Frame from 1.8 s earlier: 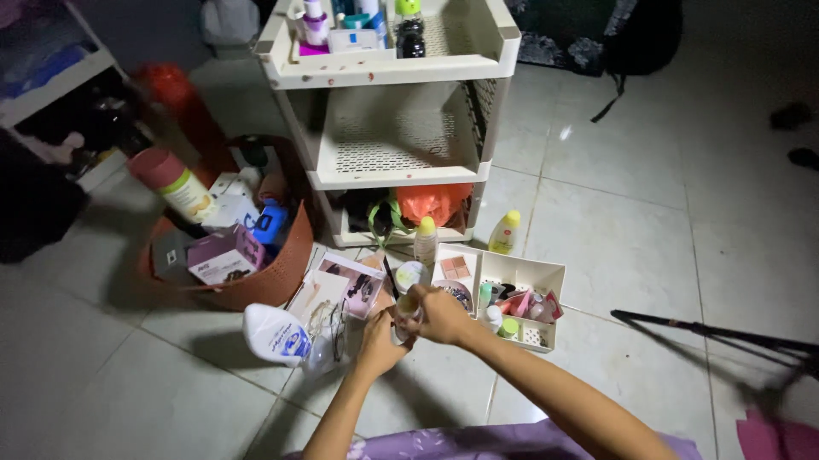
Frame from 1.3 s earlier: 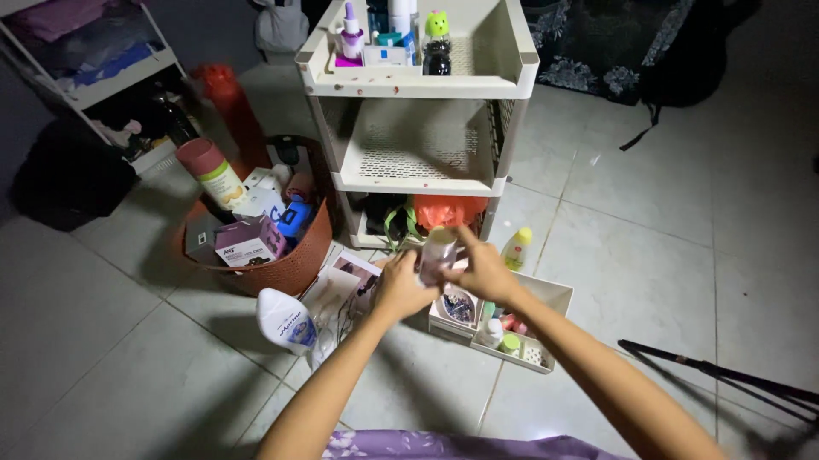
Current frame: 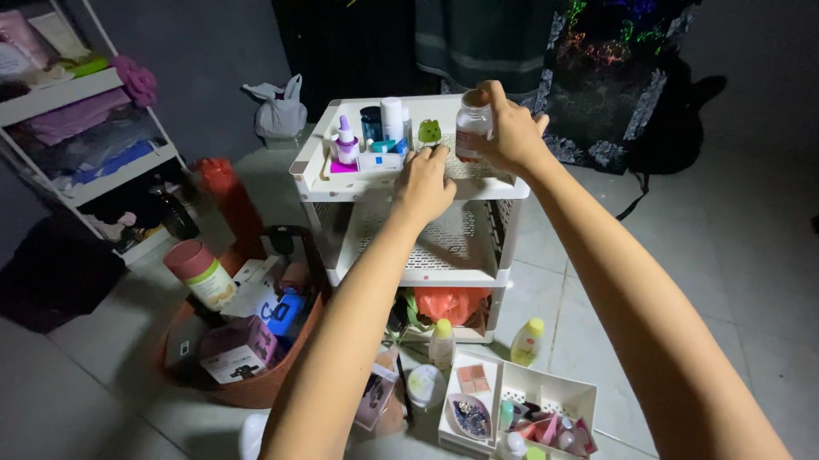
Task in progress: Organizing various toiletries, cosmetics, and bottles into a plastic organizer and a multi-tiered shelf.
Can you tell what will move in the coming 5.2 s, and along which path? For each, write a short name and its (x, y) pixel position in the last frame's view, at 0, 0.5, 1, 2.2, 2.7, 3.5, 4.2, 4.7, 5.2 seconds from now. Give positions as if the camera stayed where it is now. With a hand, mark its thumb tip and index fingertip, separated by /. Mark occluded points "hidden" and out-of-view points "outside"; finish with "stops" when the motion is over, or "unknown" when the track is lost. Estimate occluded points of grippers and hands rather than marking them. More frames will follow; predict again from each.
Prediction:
clear jar with red and white label: (473, 126) (463, 138) (465, 142) (464, 164) stops
white plastic cosmetics organizer: (518, 409) (518, 409) (518, 409) (518, 409) (513, 417) (508, 429) (517, 431) stops
left hand: (449, 178)/(444, 153) (456, 177)/(448, 161) (453, 175)/(446, 164) (448, 418)/(439, 408) (441, 412)/(436, 409) (435, 444)/(430, 440) (434, 446)/(431, 447) (337, 447)/(329, 454) (334, 459)/(332, 459)
right hand: (464, 145)/(481, 88) (459, 151)/(470, 109) (469, 155)/(470, 117) (555, 412)/(557, 376) (569, 411)/(582, 389) (580, 402)/(581, 401) (588, 409)/(585, 399) (449, 393)/(451, 373) (346, 429)/(334, 419)

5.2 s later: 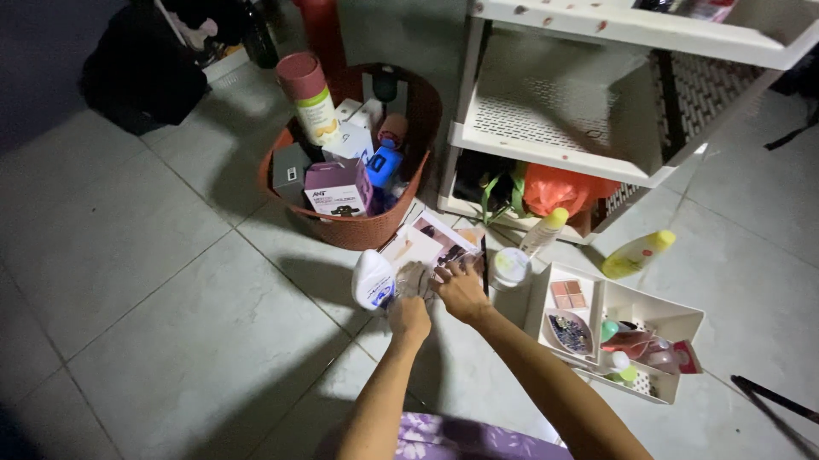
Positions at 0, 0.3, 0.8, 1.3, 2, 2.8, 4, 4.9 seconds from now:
dark thin-framed eyeglasses: (424, 284) (426, 281) (427, 284) (451, 290) (468, 286) (705, 265) (638, 295) (652, 299)
gold-framed eyeglasses: (408, 277) (408, 277) (408, 277) (408, 277) (408, 277) (408, 277) (418, 271) (457, 262)
left hand: (421, 314)/(418, 312) (424, 313)/(424, 311) (435, 317)/(432, 307) (438, 302)/(439, 300) (445, 294)/(444, 293) (590, 284)/(593, 277) (419, 281)/(415, 278) (459, 281)/(458, 278)
right hand: (444, 291)/(431, 280) (448, 286)/(439, 282) (471, 300)/(461, 289) (484, 301)/(468, 278) (500, 291)/(490, 275) (733, 261)/(725, 244) (638, 288)/(642, 269) (521, 277)/(519, 254)

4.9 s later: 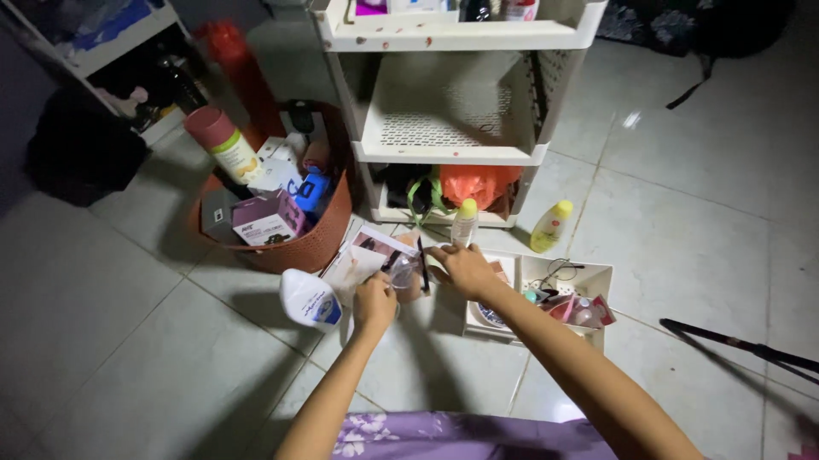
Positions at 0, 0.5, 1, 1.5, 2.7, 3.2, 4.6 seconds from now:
white plastic cosmetics organizer: (540, 299) (540, 299) (540, 299) (540, 299) (527, 298) stops
gold-framed eyeglasses: (388, 268) (476, 241) (543, 247) (530, 262) (519, 275) stops
left hand: (387, 286)/(386, 283) (466, 267)/(459, 256) (454, 299)/(448, 299) (465, 292)/(462, 297) (463, 301)/(459, 309) (459, 305)/(453, 310) (466, 300)/(467, 293)
right hand: (434, 270)/(429, 250) (491, 232)/(494, 227) (579, 234)/(567, 220) (538, 253)/(535, 245) (607, 288)/(611, 278) (583, 320)/(581, 311) (592, 305)/(592, 297)

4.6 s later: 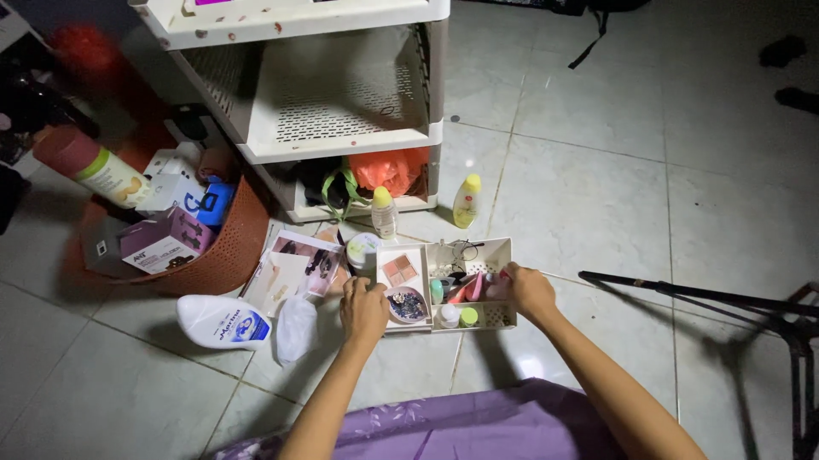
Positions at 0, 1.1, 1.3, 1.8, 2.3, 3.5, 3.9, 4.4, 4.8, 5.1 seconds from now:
white plastic cosmetics organizer: (445, 286) (451, 287) (450, 288) (446, 290) (443, 291) (426, 292) stops
white wiping tissue: (294, 330) (294, 330) (294, 330) (294, 330) (294, 330) (294, 330) (294, 330) (284, 293) (315, 326) (327, 322)
left hand: (383, 297)/(384, 289) (460, 293)/(456, 292) (453, 287)/(451, 289) (445, 299)/(442, 289) (451, 322)/(444, 310) (407, 297)/(393, 287) (315, 297)/(304, 289) (280, 316)/(271, 311) (280, 335)/(275, 329) (297, 335)/(290, 318)
right hand: (508, 281)/(508, 272) (484, 287)/(485, 284) (483, 286)/(484, 285) (483, 301)/(479, 291) (471, 331)/(474, 322) (451, 307)/(457, 295) (352, 278)/(359, 265) (275, 285)/(273, 276) (293, 327)/(294, 309) (309, 311)/(312, 301)

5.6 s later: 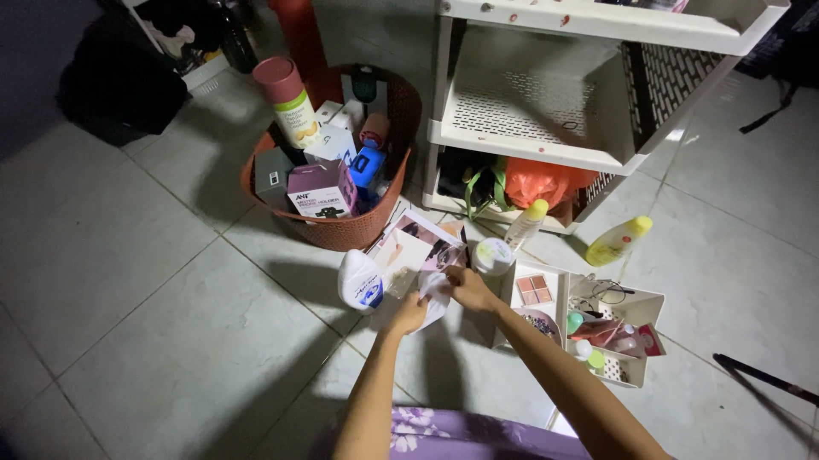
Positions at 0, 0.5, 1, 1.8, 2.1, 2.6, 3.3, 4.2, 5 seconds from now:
clear-framed eyeglasses: (443, 263) (442, 265) (443, 261) (450, 276) (448, 275) (454, 272) (452, 270) (495, 274) (675, 297)
white wiping tissue: (433, 294) (435, 291) (443, 282) (452, 305) (449, 300) (451, 308) (450, 304) (448, 317) (434, 334)
left hand: (428, 296)/(424, 296) (441, 304)/(428, 297) (434, 302)/(429, 276) (442, 297)/(446, 285) (430, 287)/(431, 291) (460, 305)/(446, 290) (444, 302)/(440, 294) (442, 319)/(415, 299) (495, 304)/(486, 290)
right hand: (441, 288)/(442, 277) (449, 293)/(450, 273) (467, 294)/(463, 271) (470, 284)/(465, 284) (470, 279)/(467, 277) (461, 286)/(460, 271) (460, 294)/(451, 283) (513, 260)/(504, 249) (682, 282)/(677, 264)

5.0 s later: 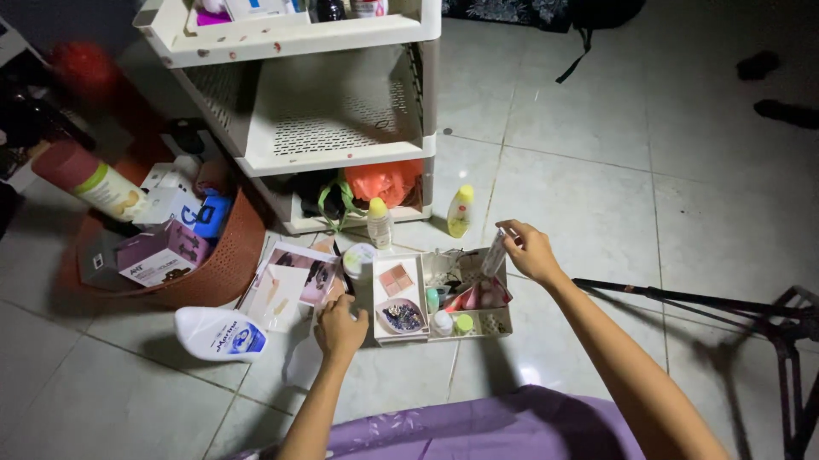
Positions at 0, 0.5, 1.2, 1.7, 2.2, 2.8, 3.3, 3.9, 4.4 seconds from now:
white plastic cosmetics organizer: (442, 295) (442, 295) (442, 295) (443, 299) (439, 298) (439, 302) (433, 296) (377, 231) (324, 140)
clear-framed eyeglasses: (494, 253) (481, 262) (490, 274) stops
white wiping tissue: (305, 359) (329, 327) (332, 329) (308, 358) stops
left hand: (360, 310)/(350, 298) (323, 336)/(310, 324) (330, 326)/(321, 313) (376, 309)/(373, 303) (374, 313)/(376, 308) (376, 325)/(365, 303) (364, 317)/(363, 302) (277, 250)/(274, 238) (223, 154)/(225, 142)
right hand: (503, 237)/(497, 222) (497, 257)/(489, 239) (507, 263)/(513, 253) (507, 320)/(500, 309) (497, 319)/(497, 296) (495, 320)/(498, 302) (498, 319)/(493, 291) (461, 255)/(457, 247) (396, 159)/(402, 151)

